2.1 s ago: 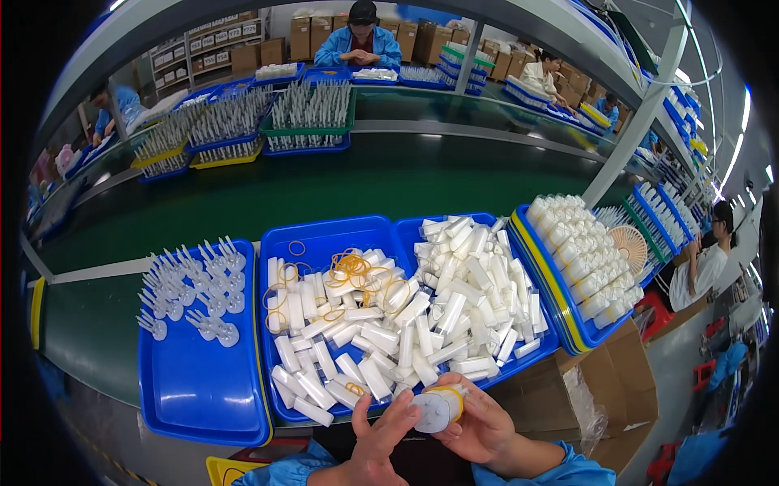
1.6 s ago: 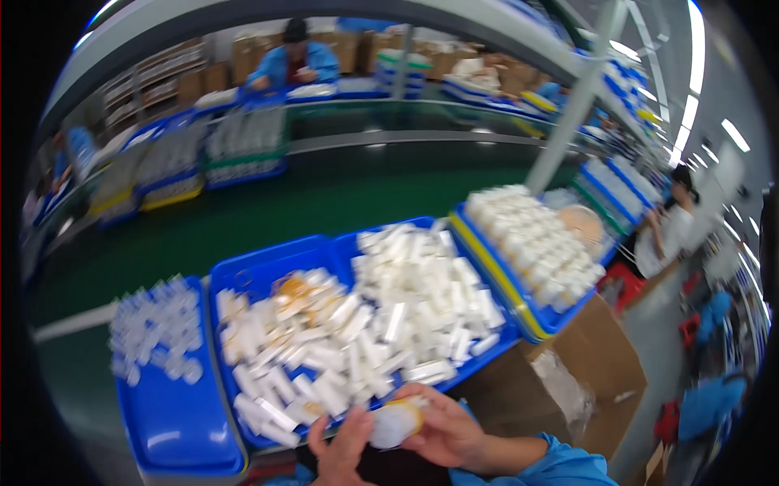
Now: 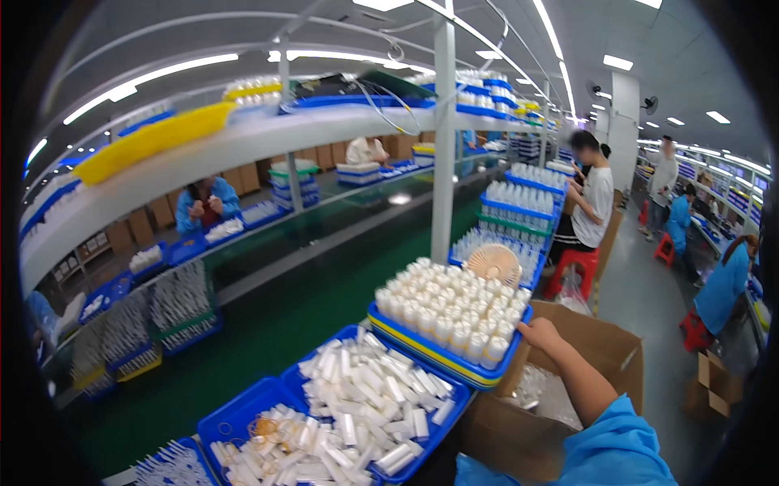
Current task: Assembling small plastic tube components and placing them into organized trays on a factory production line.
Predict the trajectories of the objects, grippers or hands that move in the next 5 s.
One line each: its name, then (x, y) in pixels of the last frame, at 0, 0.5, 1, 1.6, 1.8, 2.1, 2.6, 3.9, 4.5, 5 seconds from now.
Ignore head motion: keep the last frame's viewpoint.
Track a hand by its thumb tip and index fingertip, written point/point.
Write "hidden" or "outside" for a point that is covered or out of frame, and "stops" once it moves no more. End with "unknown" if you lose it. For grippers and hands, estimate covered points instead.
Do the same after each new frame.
blue tray of tube bundles: (450, 316) (451, 313) (450, 308) (463, 304) (467, 297) (364, 361) outside hidden (54, 197) (58, 192)
yellow tray of rubber bands: (156, 140) (156, 140) (156, 140) (171, 140) stops
right hand: (518, 327)/(527, 336) (514, 317)/(521, 329) (517, 303)/(518, 309) (542, 313)/(530, 307) (558, 312)/(543, 302) (532, 337)/(510, 336) (399, 398)/(359, 414) (465, 438)/(458, 442) (473, 410)/(467, 411) (452, 415)/(447, 416)

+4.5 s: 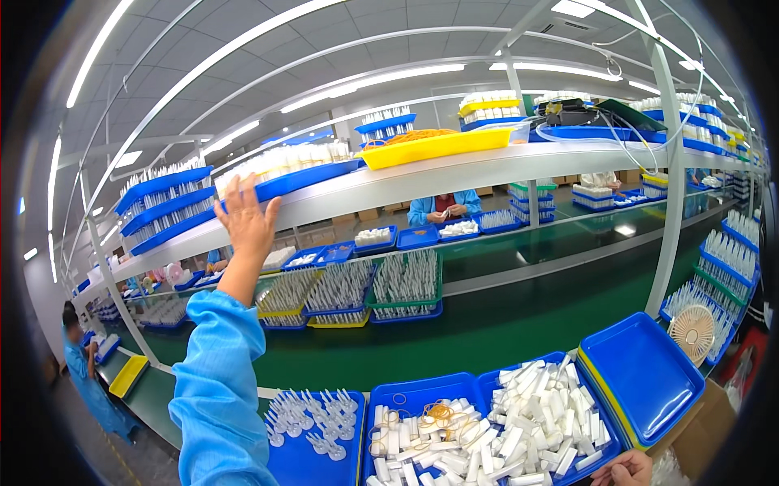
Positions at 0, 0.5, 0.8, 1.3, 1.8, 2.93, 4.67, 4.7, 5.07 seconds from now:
clear pronged plastic base: (336, 451) (336, 451) (336, 451) (325, 443) (316, 436) outside outside outside outside
white plastic tube: hidden hidden hidden hidden hidden (502, 476) outside outside outside
left hand: (274, 196)/(242, 175) (315, 188)/(288, 170) (320, 195)/(288, 167) (344, 463)/(343, 455) (318, 449)/(319, 441) outside outside outside outside
right hand: (612, 466)/(607, 465) (594, 463)/(590, 463) (588, 468)/(584, 467) (600, 463)/(597, 462) (511, 405)/(504, 396) (509, 450)/(500, 436) (464, 472)/(449, 455) (464, 462)/(451, 450) (440, 448)/(439, 440)

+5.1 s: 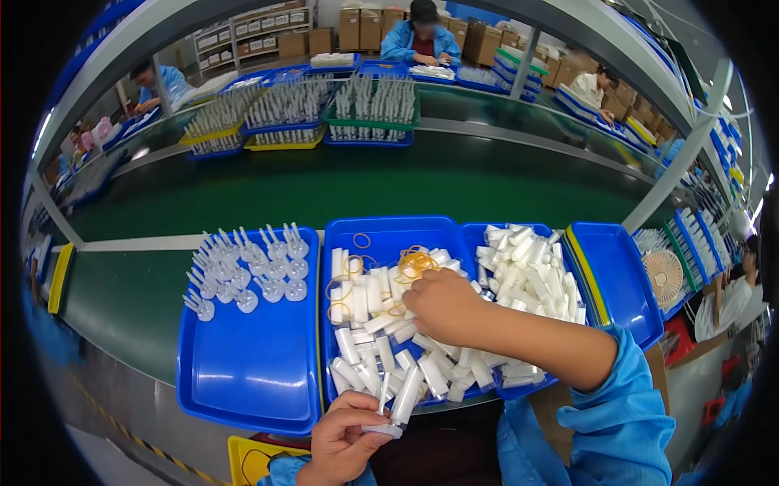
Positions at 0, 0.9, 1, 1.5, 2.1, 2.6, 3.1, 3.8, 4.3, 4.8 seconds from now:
clear pronged plastic base: (383, 426) (419, 428) (420, 429) (437, 433) (446, 449) (411, 455) (367, 437) (402, 433) (420, 449) (429, 462)
white plastic tube: (407, 395) (438, 400) (440, 401) (457, 408) (471, 431) (427, 418) (382, 401) (423, 402) (447, 422) hidden
white plastic tube: hidden (479, 323) (479, 342) (484, 364) (490, 391) (438, 433) (375, 406) (411, 401) (428, 415) hidden
white plastic tube: hidden hidden hidden hidden hidden hidden hidden (435, 351) (459, 387) (458, 439)
left hand: (389, 432)/(377, 423) (419, 434)/(421, 425) (421, 436)/(424, 427) (436, 442)/(443, 435) (441, 453)/(452, 449) (413, 457)/(405, 439) (379, 443)/(361, 431) (408, 441)/(407, 431) (422, 455)/(426, 450) (430, 467)/(432, 471)
right hand: (418, 317)/(418, 306) (480, 322)/(481, 260) (475, 343)/(471, 289) (476, 355)/(460, 334) (482, 392)/(481, 382) (431, 438)/(430, 426) (392, 327)/(383, 321) (433, 362)/(418, 344) (465, 404)/(449, 391) (463, 458)/(447, 446)

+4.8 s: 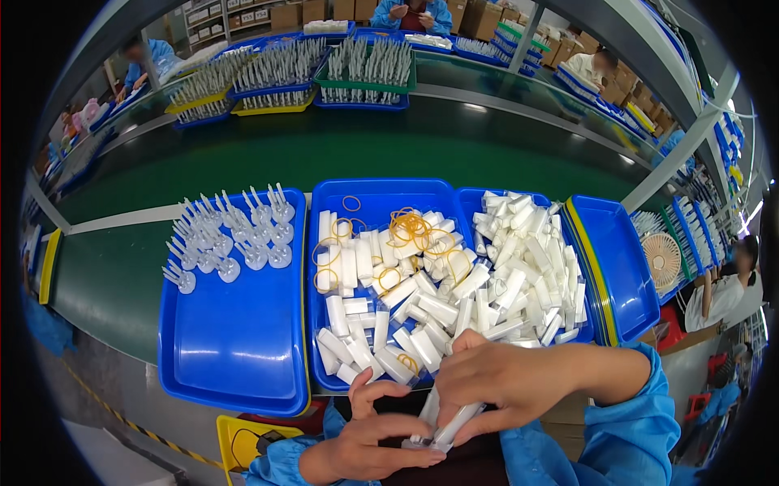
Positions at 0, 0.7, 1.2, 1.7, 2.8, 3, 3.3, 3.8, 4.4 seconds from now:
clear pronged plastic base: (425, 446) (344, 418) (403, 421) (414, 416) (425, 437) (417, 437) (401, 433) (379, 428) (369, 428)
white plastic tube: (458, 423) (355, 376) (425, 386) (436, 385) hidden hidden hidden hidden hidden
white plastic tube: hidden hidden (421, 315) (434, 341) (436, 407) (431, 409) hidden hidden hidden
left hand: (425, 451)/(428, 457) (362, 426)/(340, 413) (415, 434)/(417, 421) (425, 433)/(428, 418) (441, 445)/(398, 424) (435, 447)/(350, 384) outside/(419, 398) (415, 444)/(409, 418) (410, 448)/(402, 427)
right hand: (464, 444)/(446, 430) (391, 327)/(379, 318) (421, 297)/(401, 283) (437, 333)/(409, 299) (437, 401)/(410, 372) (433, 414)/(407, 383) outside/(383, 478) (393, 277)/(386, 268) (438, 388)/(445, 378)

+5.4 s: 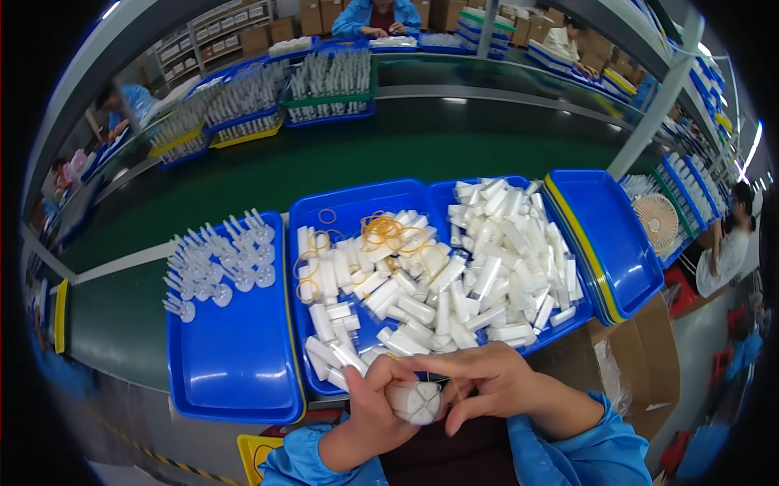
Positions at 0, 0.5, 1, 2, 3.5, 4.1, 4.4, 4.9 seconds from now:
clear pronged plastic base: (411, 408) (412, 378) (450, 358) (567, 186) (557, 184) stops
yellow rubber band: (421, 394) (432, 383) (441, 380) hidden hidden hidden hidden hidden
clear pronged plastic base: hidden hidden hidden hidden (376, 406) (404, 401) (414, 429) (410, 444)
white plastic tube: hidden hidden hidden hidden (406, 318) (427, 338) (453, 368) (439, 406)
left hand: (439, 396)/(345, 359) (438, 387)/(391, 372) (463, 424)/(381, 328) (228, 362)/(216, 332) (368, 419)/(362, 410) (402, 416)/(402, 408) (409, 437)/(411, 436) (405, 446)/(401, 436)
right hand: (447, 422)/(416, 365) (438, 405)/(450, 367) (438, 421)/(448, 387) (569, 176)/(577, 163) (408, 316)/(387, 279) (431, 332)/(429, 320) (450, 358)/(445, 351) (440, 406)/(432, 398)

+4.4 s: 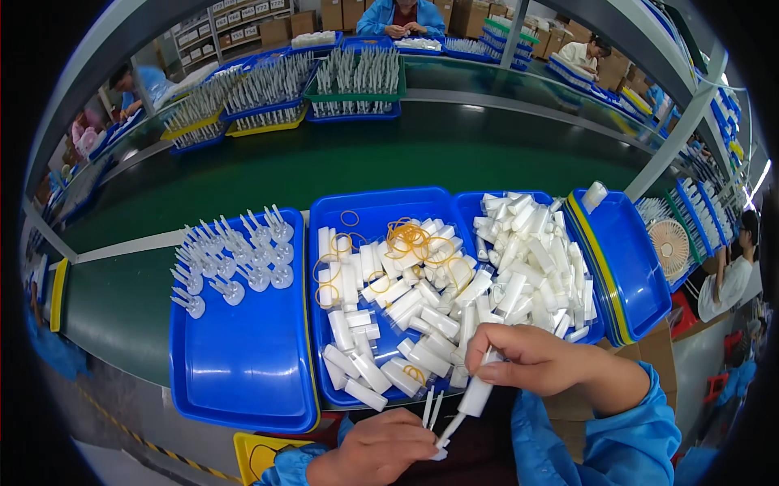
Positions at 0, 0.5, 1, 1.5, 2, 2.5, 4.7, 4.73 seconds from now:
clear pronged plastic base: (436, 445) (430, 460) (379, 427) (404, 432) (417, 429) (432, 440) stops
white plastic tube: (481, 385) (465, 423) (392, 389) (414, 395) (435, 395) (455, 415) stops
white plastic tube: hidden hidden hidden (405, 318) (424, 355) (440, 406) (419, 401) (419, 405)
left hand: (430, 452)/(434, 452) (425, 461)/(422, 451) (393, 437)/(375, 426) (414, 442)/(412, 434) (427, 447)/(427, 435) (435, 454)/(436, 448) stops
right hand: (479, 376)/(473, 369) (466, 423)/(458, 415) (434, 314)/(422, 289) (402, 301)/(389, 273) (408, 329)/(394, 330) (435, 395)/(431, 383) (436, 377)/(417, 369) (435, 387)/(415, 377)

